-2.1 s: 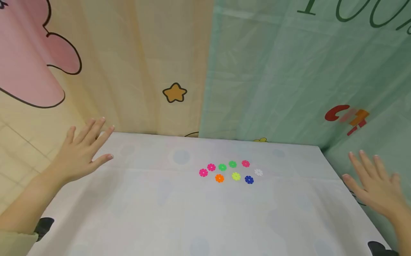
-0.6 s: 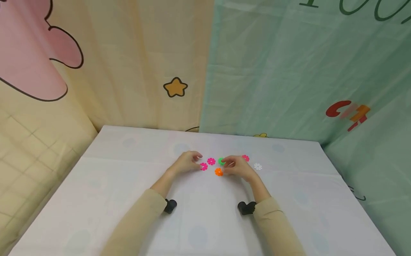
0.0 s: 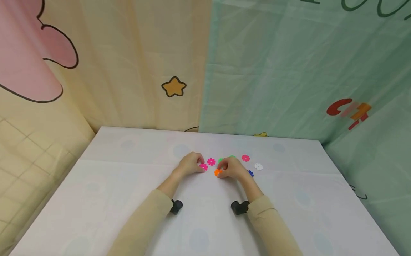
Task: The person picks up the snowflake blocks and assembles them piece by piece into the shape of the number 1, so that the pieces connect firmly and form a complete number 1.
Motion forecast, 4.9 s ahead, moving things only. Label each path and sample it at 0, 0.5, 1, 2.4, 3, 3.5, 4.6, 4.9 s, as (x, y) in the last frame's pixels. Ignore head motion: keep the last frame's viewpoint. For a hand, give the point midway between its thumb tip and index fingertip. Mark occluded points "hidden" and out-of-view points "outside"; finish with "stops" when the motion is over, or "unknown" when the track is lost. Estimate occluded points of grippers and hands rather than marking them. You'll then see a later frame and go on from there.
pink snowflake block: (204, 167) (205, 168) (202, 174) (206, 183) (205, 184) (203, 186) (199, 189) (198, 188)
orange snowflake block: (218, 173) (217, 174) (218, 174) (215, 175) (212, 176) (209, 178) (204, 181) (202, 181)
left hand: (202, 168) (204, 169) (201, 171) (205, 182) (205, 182) (204, 182) (201, 183) (200, 182)
right hand: (216, 173) (216, 174) (217, 174) (214, 174) (213, 176) (208, 177) (205, 181) (203, 181)

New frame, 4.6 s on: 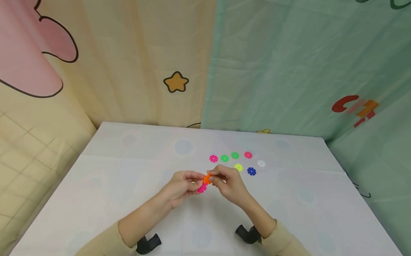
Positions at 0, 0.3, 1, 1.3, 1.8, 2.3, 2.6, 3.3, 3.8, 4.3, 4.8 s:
right hand: (207, 179) (206, 179) (207, 173) (207, 174) (206, 176) (226, 164) (245, 158) (263, 161) (261, 162) stops

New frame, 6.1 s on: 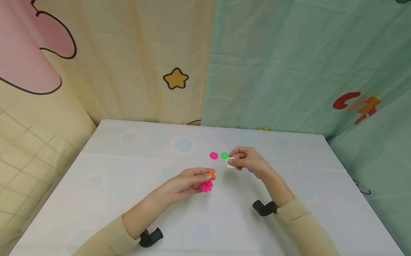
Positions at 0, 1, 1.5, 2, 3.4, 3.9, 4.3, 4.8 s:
white snowflake block: (231, 163) (215, 166) (212, 167) (211, 166) (211, 166) (212, 167) (212, 169) (211, 170)
right hand: (228, 160) (212, 164) (211, 163) (211, 164) (212, 165) (213, 166) (212, 168) (210, 169)

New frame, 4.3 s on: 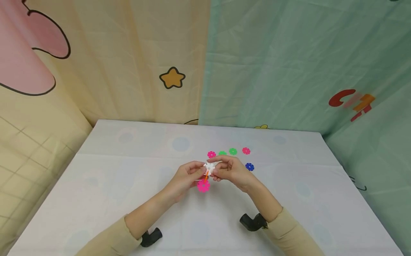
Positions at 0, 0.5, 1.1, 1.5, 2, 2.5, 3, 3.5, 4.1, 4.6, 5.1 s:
pink snowflake block: (204, 186) (203, 187) (199, 185) (196, 184) (195, 183) (196, 183) (196, 183) (197, 183) stops
orange snowflake block: (206, 177) (205, 177) (201, 175) (199, 173) (198, 174) (199, 173) (199, 173) (200, 173) (200, 175) stops
white snowflake block: (209, 169) (209, 169) (204, 167) (201, 166) (201, 166) (202, 166) (202, 166) (202, 166) (202, 168) (203, 168) (205, 170)
blue snowflake block: (250, 167) (250, 167) (250, 167) (250, 167) (250, 167) (250, 167) (249, 167) (249, 168) (245, 169) (234, 167) (223, 167)
left hand: (205, 169) (205, 171) (201, 169) (198, 168) (197, 167) (198, 167) (198, 167) (199, 167) (199, 169) (200, 170) (202, 172)
right hand: (209, 167) (208, 168) (219, 164) (234, 160) (247, 162) (251, 164) (248, 168) (248, 168) (244, 168) (234, 166) (223, 165)

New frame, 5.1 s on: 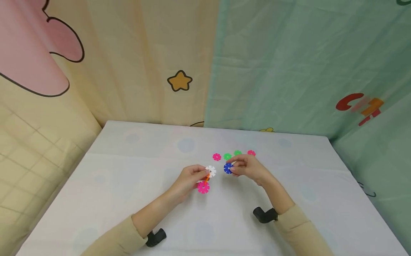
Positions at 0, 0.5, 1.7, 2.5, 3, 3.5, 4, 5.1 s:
pink snowflake block: (204, 187) (204, 189) (205, 189) (205, 191) (207, 191) (206, 191) (207, 197) (206, 198)
orange snowflake block: (207, 178) (209, 180) (209, 181) (210, 183) (212, 182) (211, 182) (210, 188) (209, 189)
white snowflake block: (211, 171) (213, 173) (215, 173) (217, 175) (218, 175) (217, 175) (215, 179) (213, 181)
blue snowflake block: (229, 168) (220, 165) (218, 165) (219, 166) (220, 167) (219, 167) (217, 170) (216, 172)
left hand: (208, 174) (210, 175) (212, 175) (214, 176) (216, 176) (215, 174) stops
right hand: (228, 167) (219, 163) (216, 164) (217, 167) (218, 166) (217, 168) (214, 170) (236, 160)

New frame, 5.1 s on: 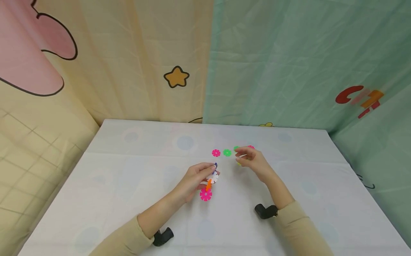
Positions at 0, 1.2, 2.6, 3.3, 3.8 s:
yellow snowflake block: (240, 164) (240, 163) (223, 161) (217, 163) (215, 163)
right hand: (235, 156) (241, 164) (222, 159) (215, 161) (213, 161)

